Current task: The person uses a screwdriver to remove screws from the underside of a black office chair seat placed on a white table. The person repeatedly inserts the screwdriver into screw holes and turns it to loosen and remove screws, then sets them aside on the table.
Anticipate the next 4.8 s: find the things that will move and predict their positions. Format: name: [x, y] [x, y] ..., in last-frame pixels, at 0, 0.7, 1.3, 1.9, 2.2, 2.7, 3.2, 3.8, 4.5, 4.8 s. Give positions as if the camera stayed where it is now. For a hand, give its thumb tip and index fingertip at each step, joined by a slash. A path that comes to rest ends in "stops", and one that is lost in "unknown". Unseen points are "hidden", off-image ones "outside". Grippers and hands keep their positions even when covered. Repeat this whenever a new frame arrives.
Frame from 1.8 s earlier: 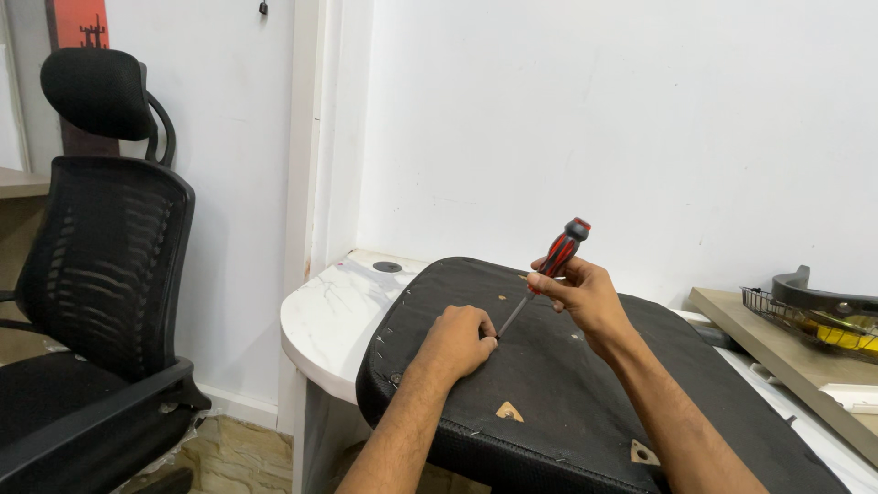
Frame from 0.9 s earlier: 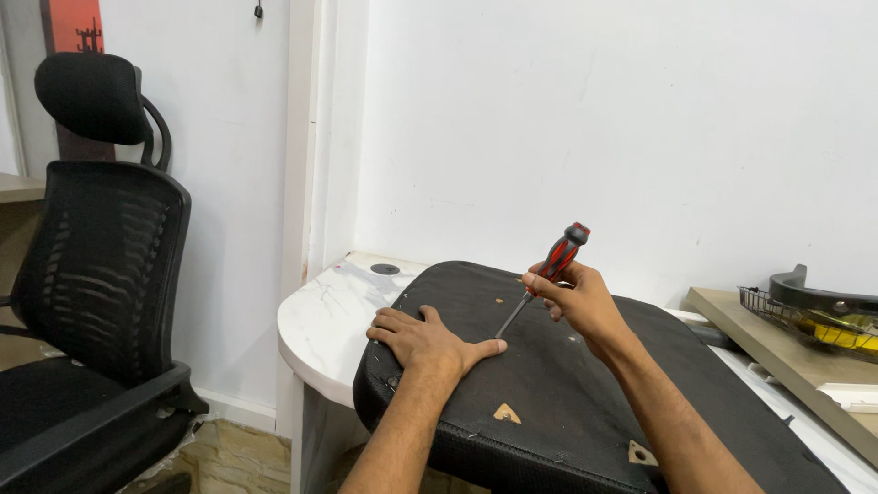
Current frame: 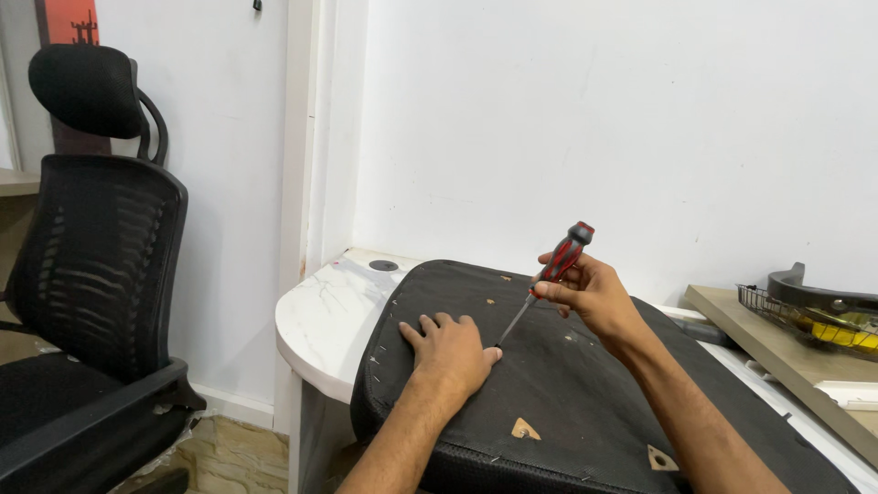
left hand: [500, 355]/[454, 328] [492, 352]/[492, 349] stops

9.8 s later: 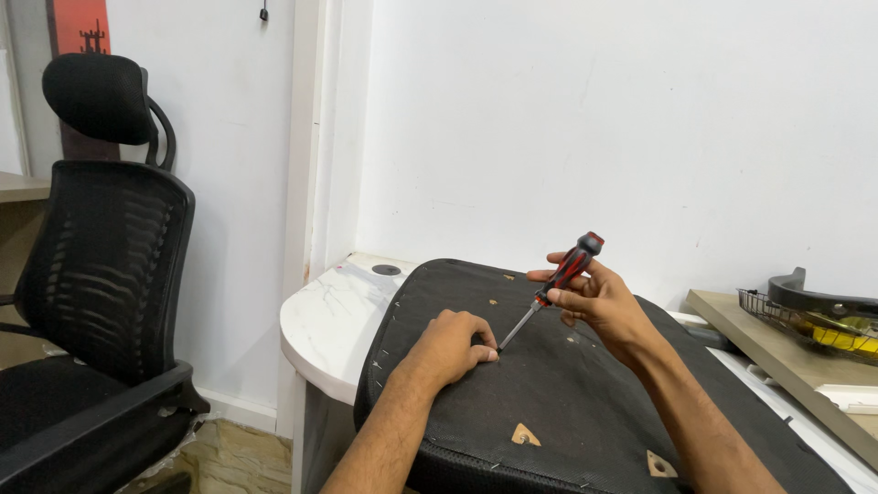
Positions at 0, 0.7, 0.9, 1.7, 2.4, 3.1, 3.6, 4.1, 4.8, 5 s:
right hand: [552, 294]/[553, 264] [554, 292]/[557, 270] [557, 284]/[560, 266] [549, 296]/[554, 264] [550, 295]/[554, 268] [550, 290]/[549, 272] [549, 298]/[549, 275] [545, 294]/[548, 272] [543, 294]/[545, 280] [548, 294]/[551, 265]

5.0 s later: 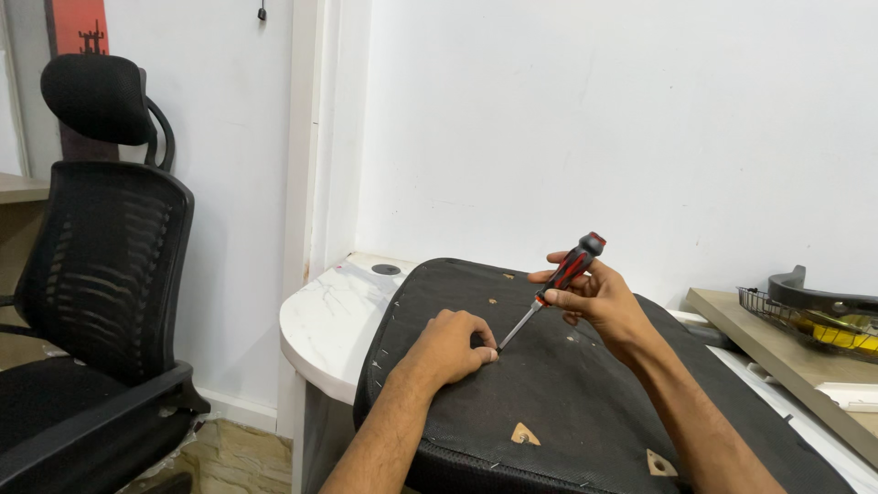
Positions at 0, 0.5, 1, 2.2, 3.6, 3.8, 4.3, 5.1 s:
red and black screwdriver: [558, 280] [562, 280] [559, 282] [558, 280] [587, 274] [656, 298] [745, 319] [540, 271]
left hand: [494, 358]/[490, 352] [498, 359]/[493, 352] [495, 359]/[492, 352] [485, 358]/[491, 350] [511, 376]/[503, 372] [553, 419]/[543, 410] [639, 457]/[594, 423] [487, 352]/[490, 351]
right hand: [549, 293]/[552, 263] [545, 291]/[546, 279] [553, 291]/[552, 267] [546, 289]/[547, 271] [572, 275]/[576, 275] [639, 291]/[641, 289] [729, 317]/[739, 306] [523, 273]/[540, 276]

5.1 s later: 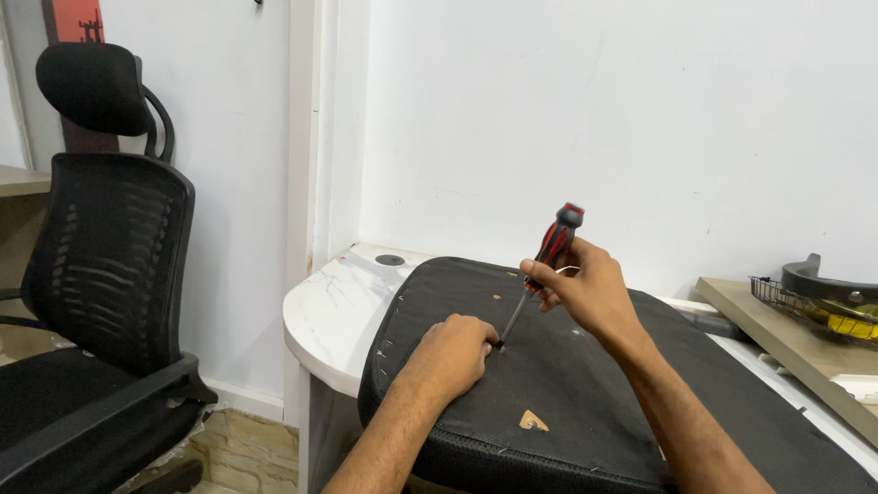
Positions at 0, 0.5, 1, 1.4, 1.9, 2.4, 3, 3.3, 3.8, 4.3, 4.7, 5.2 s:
right hand: [526, 264]/[543, 267] [524, 272]/[540, 265] [532, 278]/[535, 260] [530, 277]/[533, 257] [530, 277]/[533, 261] [533, 278]/[536, 254] [530, 273]/[530, 250] [534, 274]/[532, 252] [531, 279]/[532, 266] [535, 274]/[533, 250] [530, 278]/[529, 255] [530, 279]/[531, 265]

